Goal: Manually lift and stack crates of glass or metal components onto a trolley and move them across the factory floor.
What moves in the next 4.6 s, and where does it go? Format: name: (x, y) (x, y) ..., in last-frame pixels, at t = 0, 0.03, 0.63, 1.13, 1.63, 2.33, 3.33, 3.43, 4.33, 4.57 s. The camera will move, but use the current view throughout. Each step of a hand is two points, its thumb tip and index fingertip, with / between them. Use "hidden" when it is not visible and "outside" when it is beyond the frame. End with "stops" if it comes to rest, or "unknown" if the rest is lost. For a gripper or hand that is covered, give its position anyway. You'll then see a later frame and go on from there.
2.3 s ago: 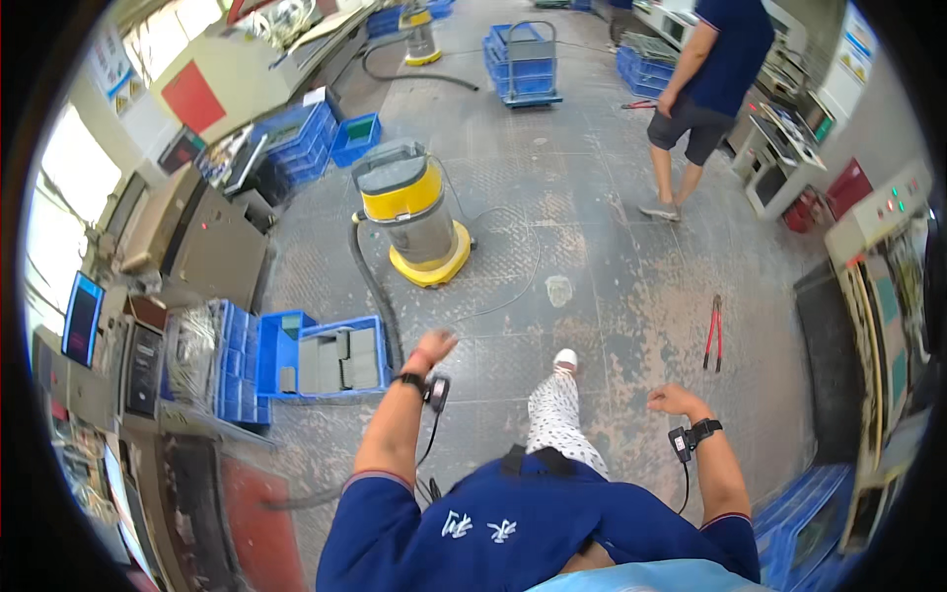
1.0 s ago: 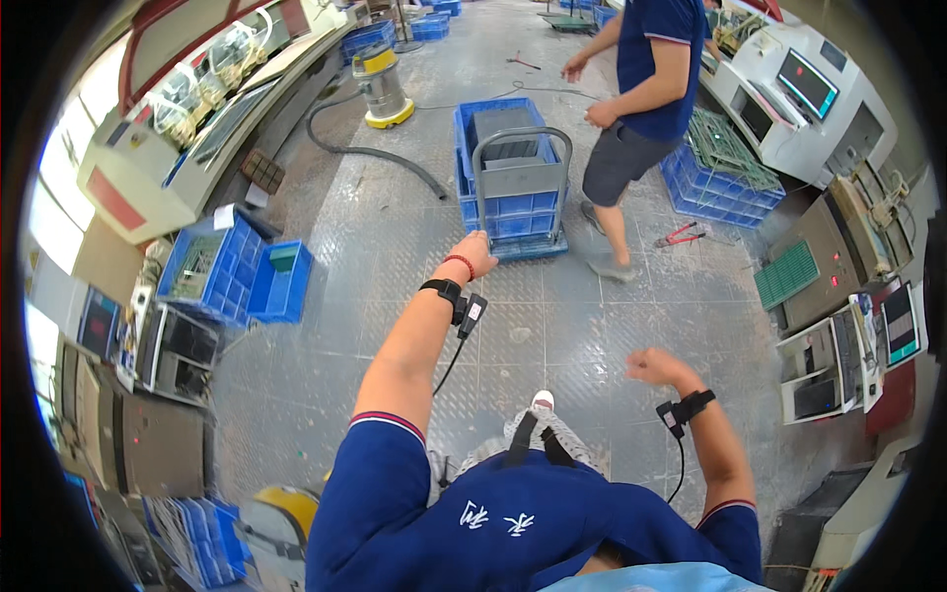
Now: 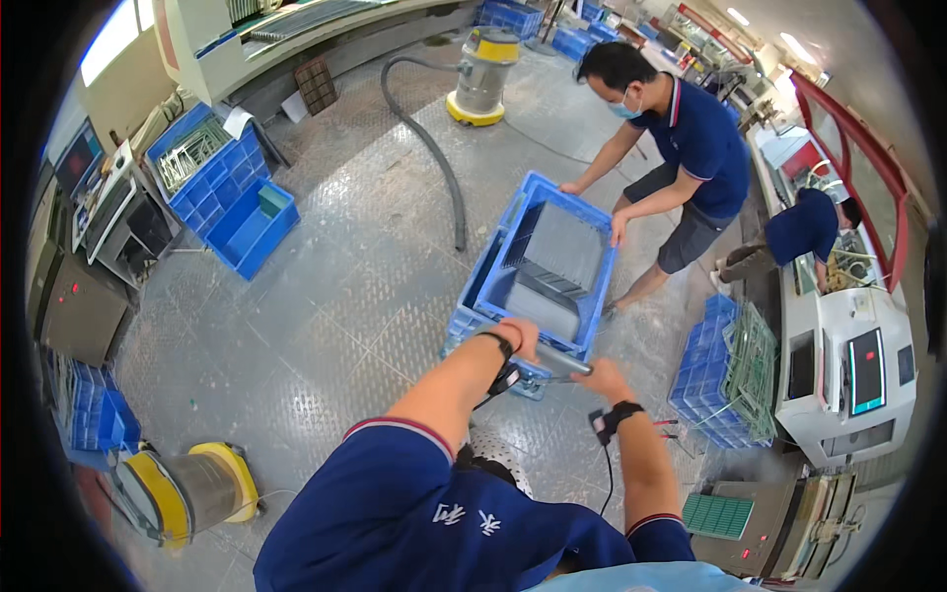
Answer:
trolley with blue crates of grey panels: (536, 289) (528, 292) (500, 345) (440, 460) (398, 548) outside hidden hidden hidden hidden
left hand: (532, 359)/(523, 340) (528, 366)/(518, 348) (501, 426)/(501, 414) (440, 557)/(443, 546) outside outside unknown
right hand: (575, 375)/(590, 366) (571, 383)/(585, 375) (560, 439)/(576, 437) (473, 555)/(492, 553) outside outside unknown

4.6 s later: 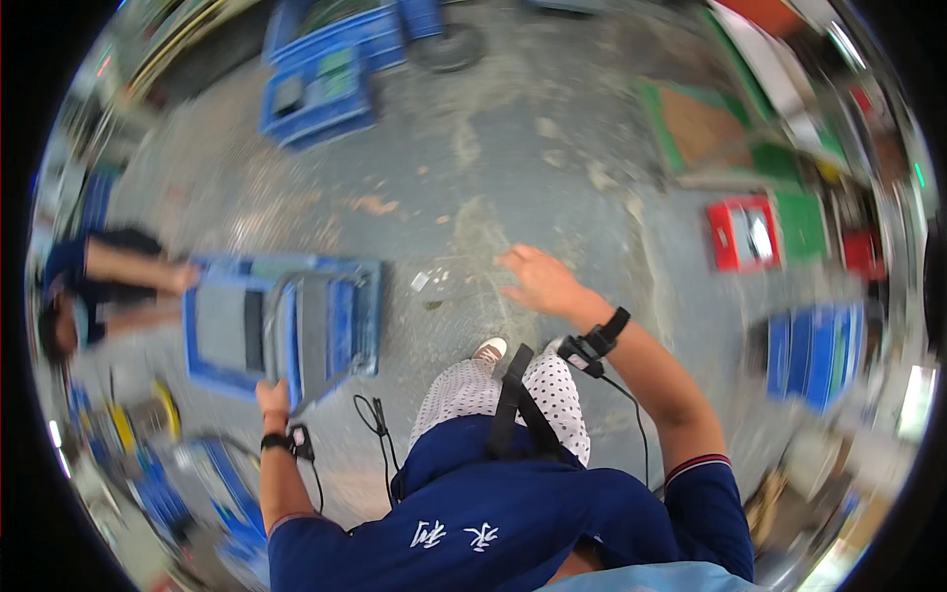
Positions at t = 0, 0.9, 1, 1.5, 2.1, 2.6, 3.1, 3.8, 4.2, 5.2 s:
trolley with blue crates of grey panels: (281, 326) (258, 304) (257, 301) (240, 298) (235, 310) (280, 315) (349, 319) (505, 221) (541, 264) (462, 294)
left hand: (277, 374)/(270, 379) (307, 389)/(307, 398) (302, 388)/(301, 397) (259, 378)/(262, 389) (267, 362)/(271, 384) (437, 369)/(432, 364) (693, 327)/(620, 303) (737, 180)/(726, 204) (676, 161)/(663, 176) (658, 157)/(616, 159)
right hand: (507, 297)/(501, 271) (285, 318)/(289, 319) (280, 317)/(280, 314) (237, 299)/(242, 296) (265, 269)/(264, 265) (370, 229)/(344, 212) (611, 194)/(611, 233) (821, 324)/(829, 309) (794, 426)/(804, 413) (874, 407)/(868, 407)

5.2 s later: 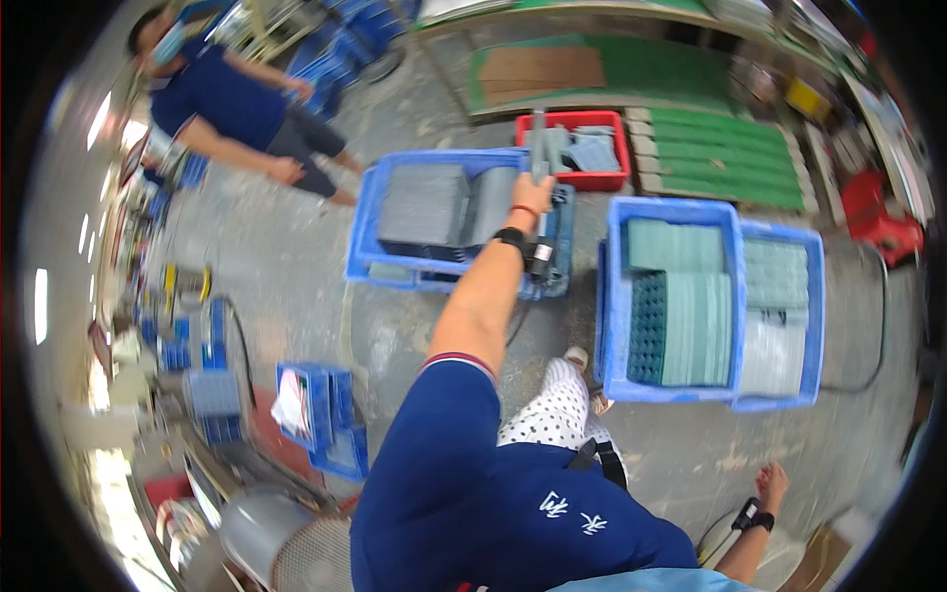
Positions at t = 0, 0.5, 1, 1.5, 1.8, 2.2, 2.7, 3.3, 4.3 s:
trolley with blue crates of grey panels: (456, 222) (456, 224) (506, 218) (475, 220) stops
trolley with blue crates of green and white panels: (710, 308) (710, 308) (710, 308) (710, 308) (710, 308) (716, 288) (705, 299) (716, 314) (723, 320)
left hand: (565, 181)/(550, 181) (568, 189)/(545, 184) (536, 183)/(516, 176) (720, 292)/(707, 266) (832, 360)/(830, 346) (862, 325)/(849, 317) (837, 325)/(829, 329) (854, 336)/(843, 347) (852, 355)/(843, 361)
right hand: (773, 471)/(768, 471) (798, 409)/(795, 409) (790, 455)/(785, 457) (792, 496)/(788, 495) (820, 510)/(817, 508) (861, 488)/(858, 486) (887, 438)/(884, 440) (887, 302)/(886, 284) (854, 293)/(848, 291)

